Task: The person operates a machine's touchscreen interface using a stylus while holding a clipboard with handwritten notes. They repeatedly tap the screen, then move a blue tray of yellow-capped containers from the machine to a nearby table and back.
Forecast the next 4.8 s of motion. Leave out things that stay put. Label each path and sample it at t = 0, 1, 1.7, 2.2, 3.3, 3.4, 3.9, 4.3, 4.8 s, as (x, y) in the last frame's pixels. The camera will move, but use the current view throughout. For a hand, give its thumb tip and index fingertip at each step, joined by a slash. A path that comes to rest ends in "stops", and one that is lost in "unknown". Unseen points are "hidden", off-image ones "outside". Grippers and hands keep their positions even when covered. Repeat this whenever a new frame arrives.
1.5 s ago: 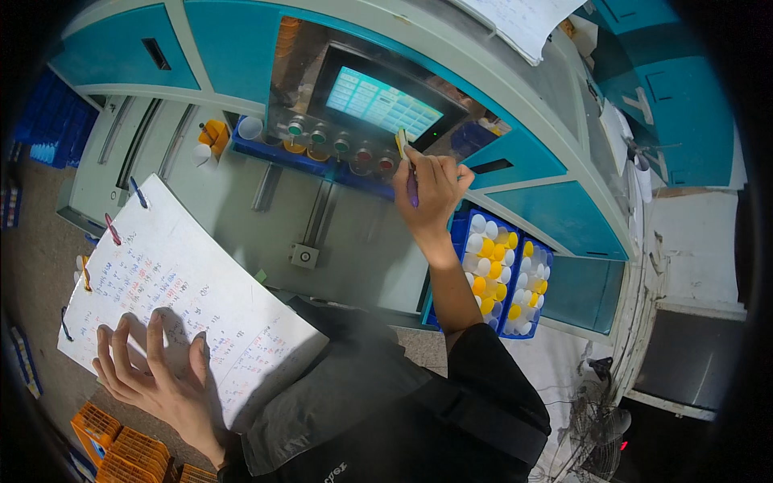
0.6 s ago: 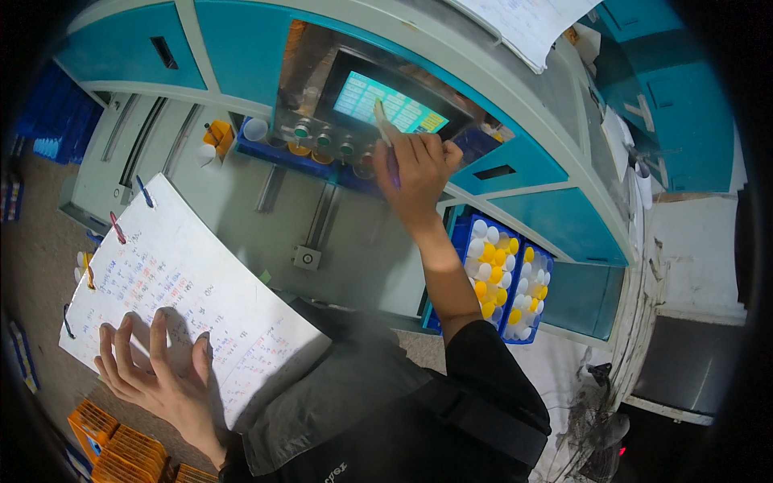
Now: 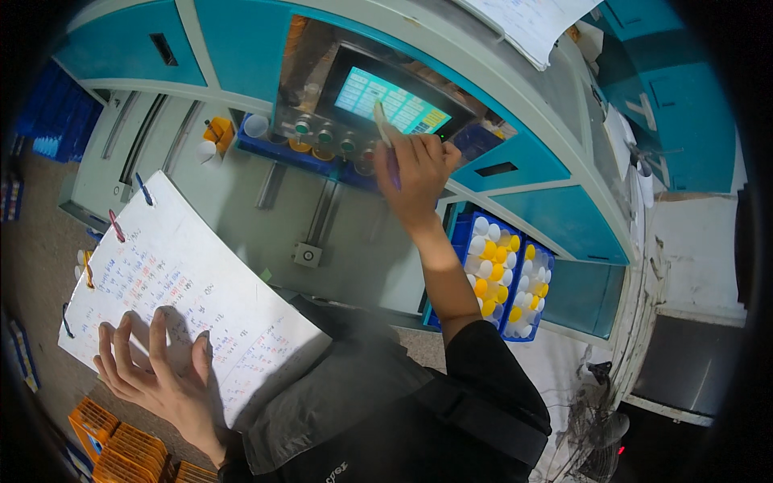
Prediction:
purple and yellow stylus: (388, 142) (409, 167) (385, 152) (393, 151) (412, 165) (415, 165) (404, 159) (395, 156) (388, 147)
left hand: (207, 334)/(156, 310) (207, 333)/(158, 309) (207, 334)/(159, 314) (208, 336)/(159, 314) (210, 332)/(162, 312) (213, 331)/(170, 311) (227, 326)/(186, 296) (216, 333)/(175, 301) (212, 336)/(166, 304)
right hand: (382, 144)/(387, 124) (406, 163)/(407, 150) (379, 149)/(382, 132) (386, 149)/(390, 133) (411, 160)/(414, 144) (409, 159)/(410, 143) (396, 159)/(400, 142) (388, 155)/(392, 136) (381, 141)/(383, 126)

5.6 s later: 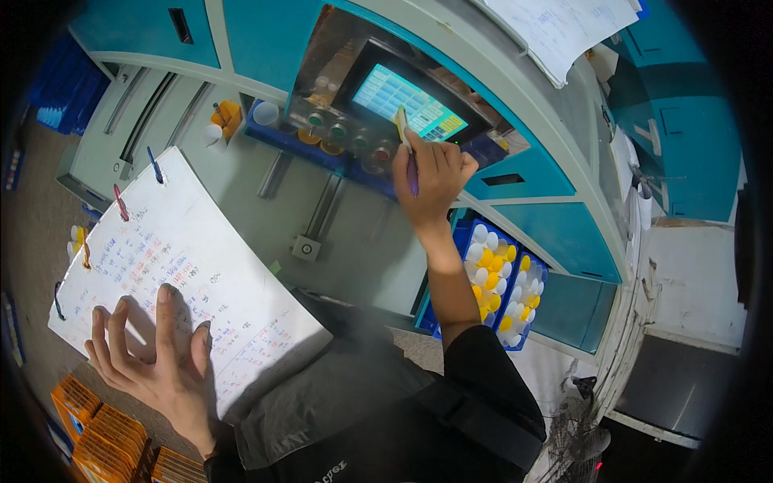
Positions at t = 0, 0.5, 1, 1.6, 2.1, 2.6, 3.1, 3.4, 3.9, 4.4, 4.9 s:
purple and yellow stylus: (408, 150) (415, 155) (429, 168) (442, 170) (449, 170) (434, 170) (416, 165) (408, 153) (423, 155) (424, 156) (408, 160)
left hand: (207, 326)/(164, 291) (208, 324)/(164, 288) (208, 322)/(166, 287) (221, 321)/(183, 287) (200, 316)/(163, 286) stops
right hand: (405, 149)/(408, 132) (411, 154)/(414, 138) (425, 164)/(429, 148) (437, 166)/(441, 152) (444, 168)/(452, 149) (431, 167)/(435, 152) (409, 164)/(419, 146) (400, 150)/(408, 135) (418, 153)/(424, 136) (419, 155)/(424, 140) (404, 158)/(410, 143)

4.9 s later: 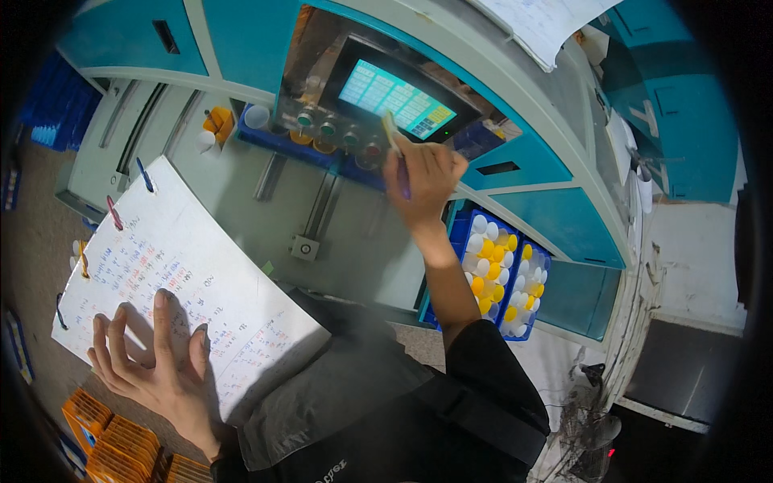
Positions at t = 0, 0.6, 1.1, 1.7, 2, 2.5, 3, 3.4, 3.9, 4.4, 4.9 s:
purple and yellow stylus: (397, 153) (384, 140) (402, 137) (398, 158) (416, 159) (415, 162) (400, 152) (380, 136) (390, 132) (401, 141) (403, 155)
ring-bound handwritten notebook: (182, 290) (182, 289) (182, 290) (183, 289) (182, 288) (171, 301) (179, 293) (179, 293) (178, 291) stops
left hand: (203, 327)/(160, 297) (204, 329)/(160, 298) (205, 330)/(160, 298) (203, 328)/(160, 298) (202, 324)/(160, 295) (216, 322)/(192, 290) (213, 326)/(183, 292) (210, 326)/(176, 294) (206, 328)/(172, 295) stops
right hand: (393, 151)/(399, 137) (378, 141)/(382, 123) (396, 138)/(403, 120) (393, 155)/(396, 139) (412, 157)/(415, 142) (408, 160)/(412, 145) (393, 151)/(398, 131) (374, 137)/(379, 119) (383, 133)/(387, 116) (394, 144)/(402, 125) (398, 153)/(403, 137)

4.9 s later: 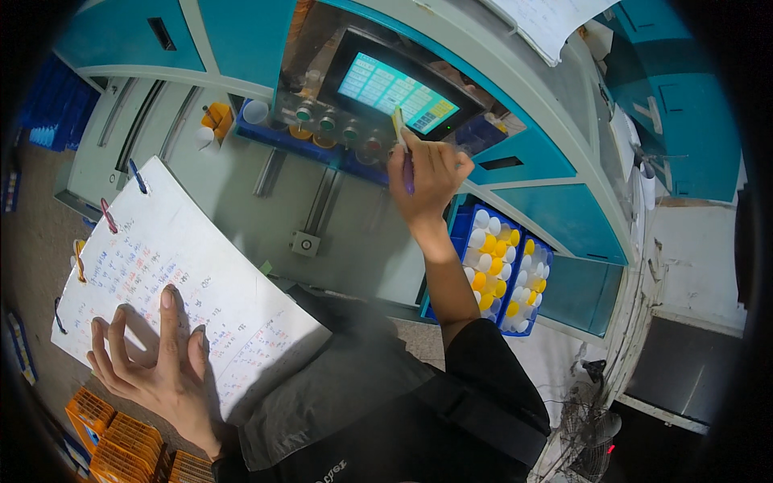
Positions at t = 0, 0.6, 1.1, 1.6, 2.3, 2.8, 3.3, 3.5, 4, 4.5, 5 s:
purple and yellow stylus: (405, 150) (431, 160) (423, 151) (419, 163) (437, 162) (425, 157) (424, 159) (420, 152) (424, 151) (437, 149) (400, 151)
right hand: (399, 147)/(404, 132) (426, 157)/(432, 140) (419, 148)/(423, 132) (417, 155)/(420, 139) (433, 157)/(438, 140) (420, 153)/(425, 137) (421, 157)/(424, 141) (415, 149)/(419, 134) (422, 147)/(426, 132) (434, 148)/(439, 132) (397, 150)/(401, 132)

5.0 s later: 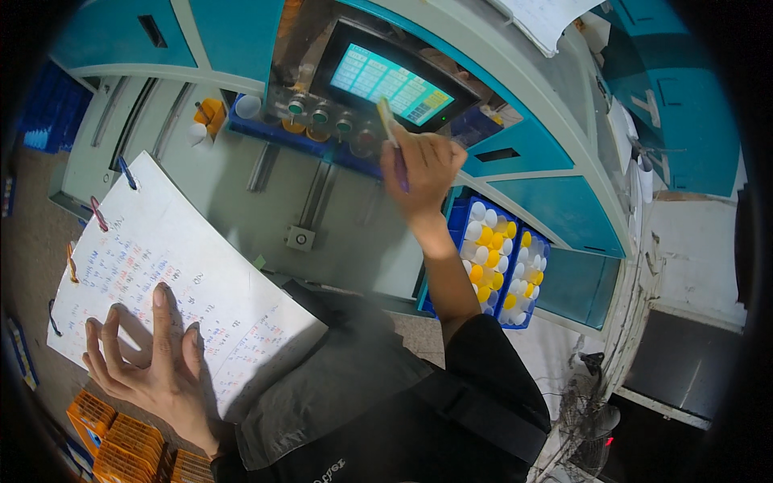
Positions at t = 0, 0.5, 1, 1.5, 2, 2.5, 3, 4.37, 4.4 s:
purple and yellow stylus: (394, 144) (407, 143) (405, 136) (413, 150) (367, 120) (407, 136) (400, 128) (413, 153) (412, 153)
ring-bound handwritten notebook: (178, 285) (176, 287) (174, 288) (175, 286) (174, 287) (175, 287) (175, 288) (162, 294) (165, 292)
right hand: (391, 142)/(395, 124) (404, 138)/(407, 122) (397, 133)/(403, 115) (412, 143)/(413, 128) (362, 121)/(367, 103) (400, 133)/(404, 115) (390, 128)/(400, 107) (410, 145)/(412, 134) (409, 145)/(411, 135)

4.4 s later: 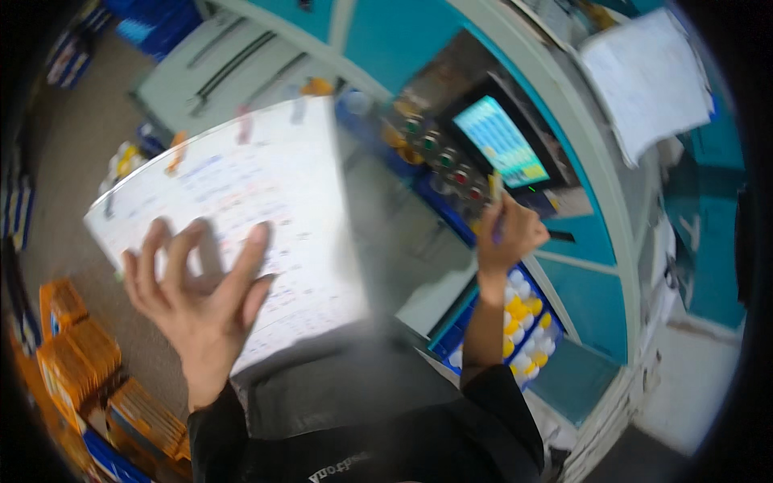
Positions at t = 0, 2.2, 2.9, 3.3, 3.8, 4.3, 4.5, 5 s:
purple and yellow stylus: (498, 208) (490, 189) (487, 195) (491, 197) (501, 202) (506, 199) (510, 197) (506, 208)
left hand: (274, 279)/(262, 236) (273, 282)/(252, 236) (263, 280)/(247, 234) (269, 278)/(248, 232) (277, 277)/(266, 236) (266, 275)/(246, 229) stops
right hand: (498, 200)/(503, 192) (488, 183)/(496, 171) (484, 191)/(493, 181) (488, 191)/(496, 182) (496, 197)/(504, 187) (500, 196)/(513, 185) (502, 195)/(516, 184) (502, 204)/(513, 193)

